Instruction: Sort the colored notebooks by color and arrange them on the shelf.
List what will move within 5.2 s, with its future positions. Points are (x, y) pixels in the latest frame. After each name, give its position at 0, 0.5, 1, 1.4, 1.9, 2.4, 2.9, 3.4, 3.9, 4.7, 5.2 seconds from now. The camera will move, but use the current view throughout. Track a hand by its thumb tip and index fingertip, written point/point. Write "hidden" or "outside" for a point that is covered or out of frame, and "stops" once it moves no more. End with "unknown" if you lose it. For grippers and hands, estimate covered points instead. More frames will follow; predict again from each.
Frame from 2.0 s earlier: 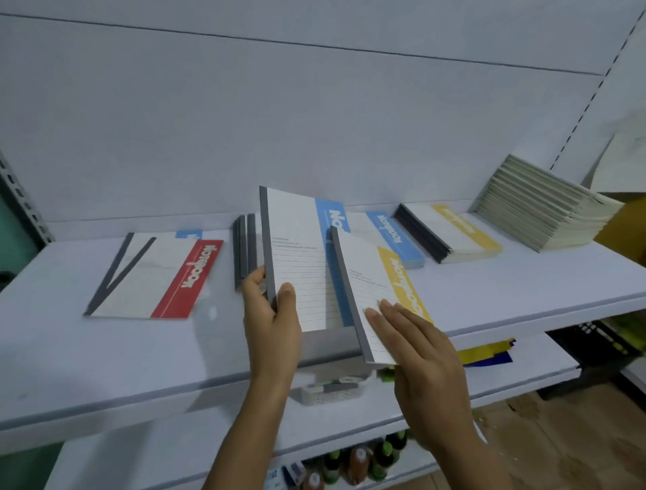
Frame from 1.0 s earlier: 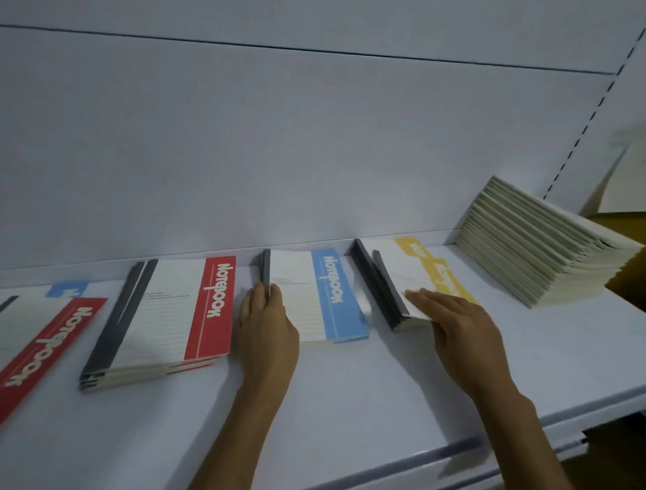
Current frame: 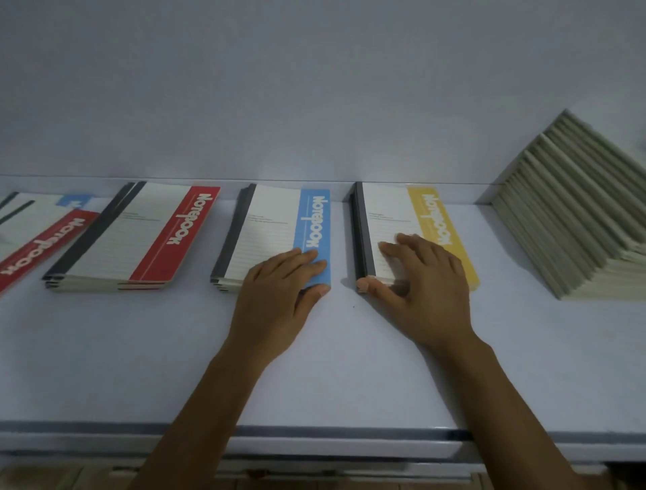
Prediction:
red and white notebook: (30, 240) (30, 240) (30, 240) (30, 240) (32, 238) (28, 257) outside outside outside (128, 217) (160, 230)
blue and white notebook: (40, 205) (40, 205) (40, 205) (40, 205) (40, 205) (46, 224) outside outside outside (275, 312) (303, 242)
left hand: (324, 286)/(321, 266) (286, 293)/(276, 251) outside outside outside outside outside outside outside (49, 231)/(45, 188) (102, 231)/(100, 200)
right hand: (362, 279)/(385, 250) (328, 308)/(349, 276) outside outside outside outside outside outside outside (193, 371)/(229, 352) (278, 249)/(294, 238)

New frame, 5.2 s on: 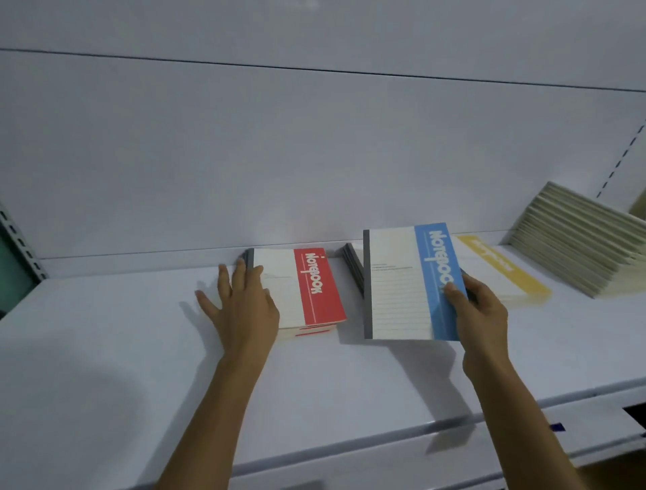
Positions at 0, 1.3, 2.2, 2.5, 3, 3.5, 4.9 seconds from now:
blue and white notebook: (412, 283) (397, 278) (401, 278) (406, 278) (403, 277) (405, 276) (409, 277)
left hand: (266, 290)/(258, 265) (399, 311)/(357, 285) (387, 314)/(363, 313) (391, 311)/(368, 311) (391, 309)/(368, 300) (389, 307)/(367, 309) (388, 312)/(373, 320)
right hand: (450, 280)/(455, 272) (435, 297)/(441, 273) (442, 311)/(449, 306) (449, 308)/(456, 309) (446, 306)/(453, 296) (449, 304)/(451, 295) (449, 309)/(463, 316)

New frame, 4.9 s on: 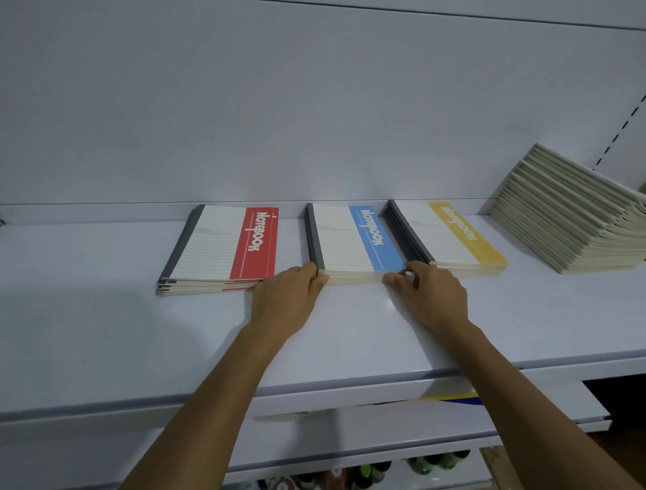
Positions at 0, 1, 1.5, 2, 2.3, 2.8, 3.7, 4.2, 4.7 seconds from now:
left hand: (321, 272)/(309, 279) (432, 278)/(415, 270) (436, 267)/(423, 276) (444, 267)/(421, 271) (442, 263)/(414, 269) (440, 263)/(409, 269) (431, 261)/(408, 241) (431, 271)/(413, 274) (271, 284)/(254, 291)
right hand: (389, 272)/(405, 281) (482, 283)/(486, 288) (496, 269)/(507, 277) (495, 265)/(512, 274) (492, 261)/(498, 269) (491, 260)/(504, 269) (488, 267)/(504, 272) (507, 272)/(516, 268) (293, 303)/(300, 289)

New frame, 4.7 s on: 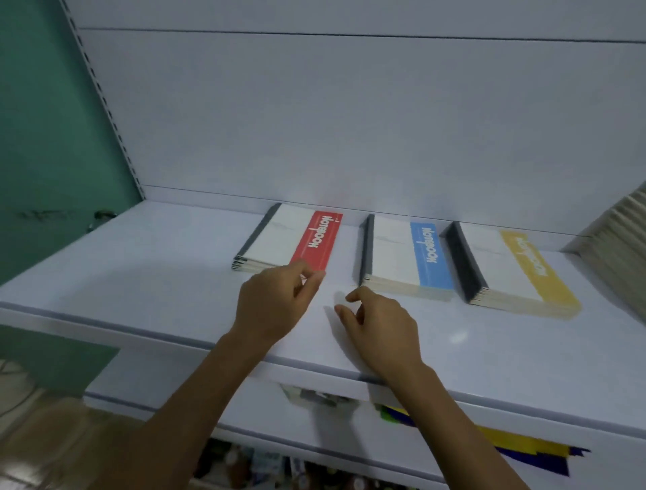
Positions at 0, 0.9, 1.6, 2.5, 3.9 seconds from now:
left hand: (322, 275)/(308, 280) (258, 264)/(234, 261) (258, 271)/(241, 267) (250, 254)/(228, 265) (251, 253)/(228, 262)
right hand: (339, 297)/(348, 287) (293, 269)/(324, 270) (290, 271)/(320, 267) (290, 264)/(320, 244) (295, 264)/(322, 262)

